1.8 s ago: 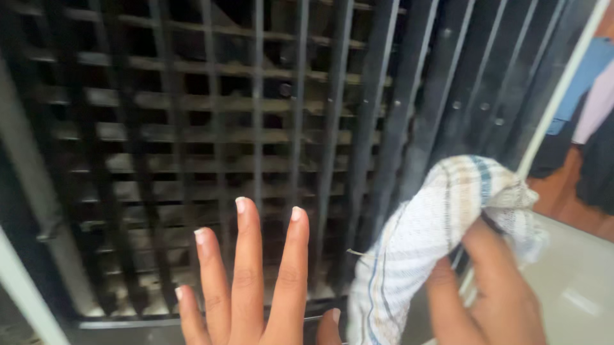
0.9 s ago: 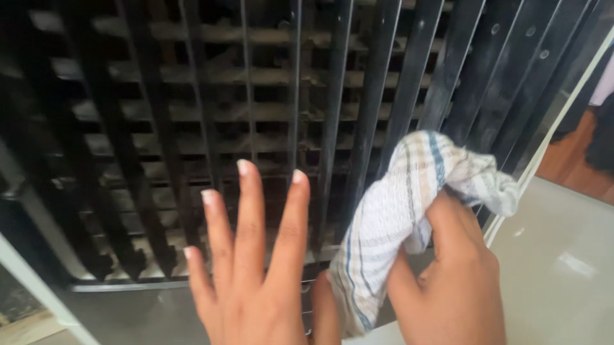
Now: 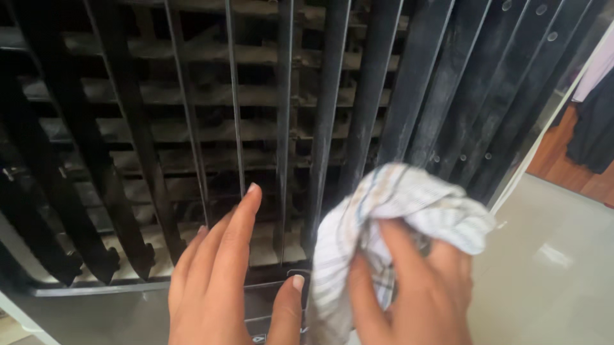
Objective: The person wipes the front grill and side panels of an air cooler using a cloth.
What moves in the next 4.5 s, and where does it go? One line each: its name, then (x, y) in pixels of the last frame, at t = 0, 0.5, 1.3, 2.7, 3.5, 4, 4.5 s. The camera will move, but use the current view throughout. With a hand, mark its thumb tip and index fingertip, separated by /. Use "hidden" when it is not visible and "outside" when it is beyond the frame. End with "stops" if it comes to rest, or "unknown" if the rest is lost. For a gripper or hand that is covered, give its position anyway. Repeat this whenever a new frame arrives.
white plaid cloth: (379, 216) (381, 224) (376, 228) outside outside (4, 113) outside
left hand: (291, 284)/(250, 194) (291, 280)/(266, 205) (138, 296)/(91, 198) outside outside unknown
right hand: (361, 261)/(384, 204) (364, 250)/(376, 222) (418, 246)/(416, 205) unknown

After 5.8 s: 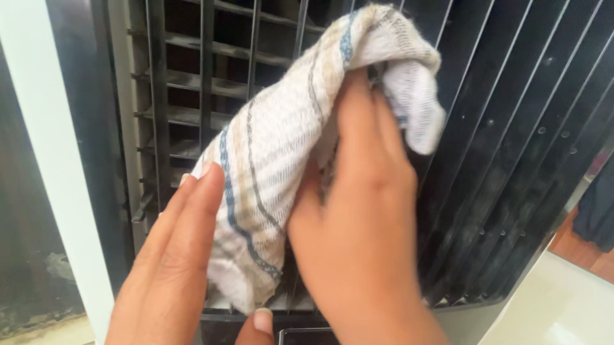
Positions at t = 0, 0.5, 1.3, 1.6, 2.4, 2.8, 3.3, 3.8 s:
white plaid cloth: (297, 129) (301, 178) (559, 288) (527, 271) (471, 267) (461, 296) (446, 284) (437, 299)
left hand: (250, 295)/(204, 170) (244, 304)/(196, 181) (336, 294)/(329, 187) (392, 308)/(401, 209) (401, 309)/(433, 234) (396, 320)/(421, 239) (393, 320)/(418, 244) (382, 325)/(410, 244)
right hand: (302, 144)/(347, 49) (325, 185)/(364, 115) (515, 288)/(535, 238) (564, 304)/(580, 261) (463, 303)/(473, 263) (463, 308)/(456, 302) (421, 320)/(429, 265) (445, 337)/(435, 306)

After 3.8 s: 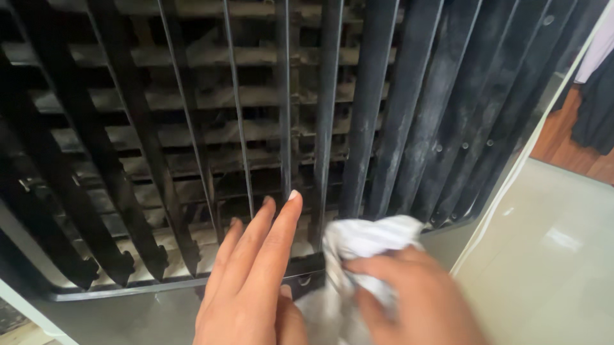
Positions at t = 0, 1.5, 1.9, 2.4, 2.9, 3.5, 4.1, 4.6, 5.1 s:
white plaid cloth: (355, 254) (340, 233) (344, 244) (337, 246) (443, 254) (490, 239) (389, 242) (385, 247) (397, 250)
left hand: (265, 301)/(291, 201) (253, 301)/(275, 202) (250, 307)/(276, 204) (253, 303)/(279, 204) (252, 306)/(284, 204) (281, 302)/(320, 209) (287, 298)/(319, 210) (290, 302)/(318, 210) (308, 297)/(326, 203)
right hand: (362, 294)/(352, 262) (306, 271)/(321, 225) (337, 279)/(340, 236) (323, 291)/(330, 243) (463, 273)/(455, 240) (499, 255)/(501, 225) (387, 275)/(385, 218) (383, 263)/(389, 228) (414, 271)/(405, 249)

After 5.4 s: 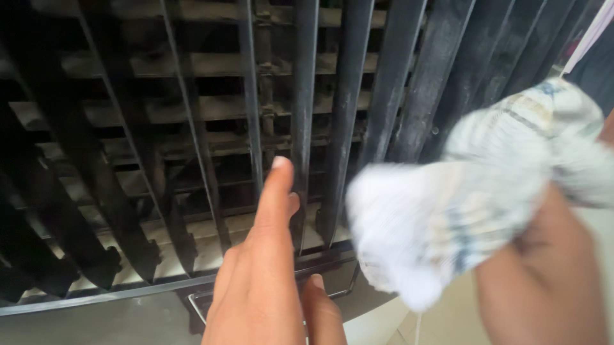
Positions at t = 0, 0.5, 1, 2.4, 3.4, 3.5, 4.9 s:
white plaid cloth: (475, 187) (440, 191) (443, 140) (425, 111) (420, 114) (424, 115) (441, 113)
left hand: (294, 290)/(269, 182) (294, 284)/(279, 186) (306, 235)/(285, 94) (309, 174)/(272, 31) (314, 177)/(276, 49) (312, 179)/(270, 47) (310, 181)/(284, 49)
right hand: (471, 211)/(469, 167) (417, 224)/(440, 154) (405, 177)/(449, 92) (418, 113)/(437, 41) (415, 126)/(429, 69) (420, 124)/(429, 79) (453, 117)/(454, 59)

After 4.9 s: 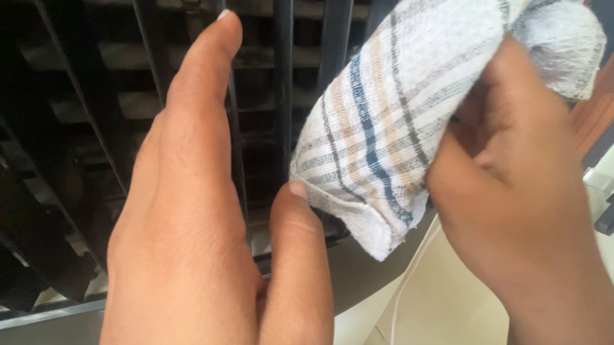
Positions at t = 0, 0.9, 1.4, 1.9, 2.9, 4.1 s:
white plaid cloth: (408, 105) (397, 249) (469, 66) (451, 141) (440, 210) (428, 185)
left hand: (253, 194)/(195, 19) (242, 180)/outside (322, 200)/outside (325, 206)/outside (250, 209)/(218, 82) (184, 277)/(154, 170)
right hand: (421, 110)/(418, 41) (412, 206)/(408, 221) (491, 108)/(489, 56) (433, 158)/(470, 74) (445, 187)/(456, 142) (404, 200)/(435, 152)

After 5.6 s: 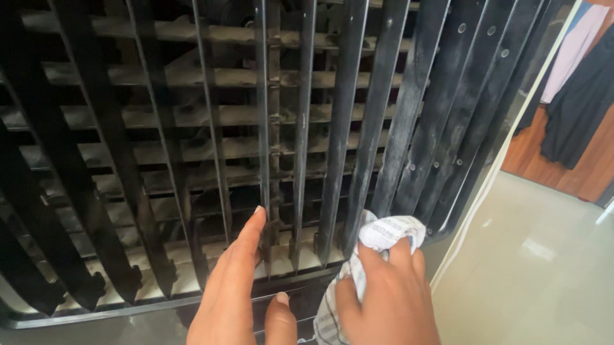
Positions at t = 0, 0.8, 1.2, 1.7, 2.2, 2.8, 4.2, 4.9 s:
white plaid cloth: (374, 249) (353, 239) (354, 236) (347, 252) (351, 253) (362, 249) (194, 308) (216, 312)
left hand: (270, 303)/(254, 218) (276, 282)/(251, 191) (274, 294)/(251, 198) (269, 284)/(251, 199) (269, 286)/(255, 205) (253, 290)/(246, 208) outside outside
right hand: (348, 283)/(361, 246) (327, 285)/(335, 232) (324, 282)/(327, 239) (332, 281)/(336, 234) (340, 284)/(346, 242) (351, 285)/(365, 236) outside/(183, 285) outside/(228, 284)

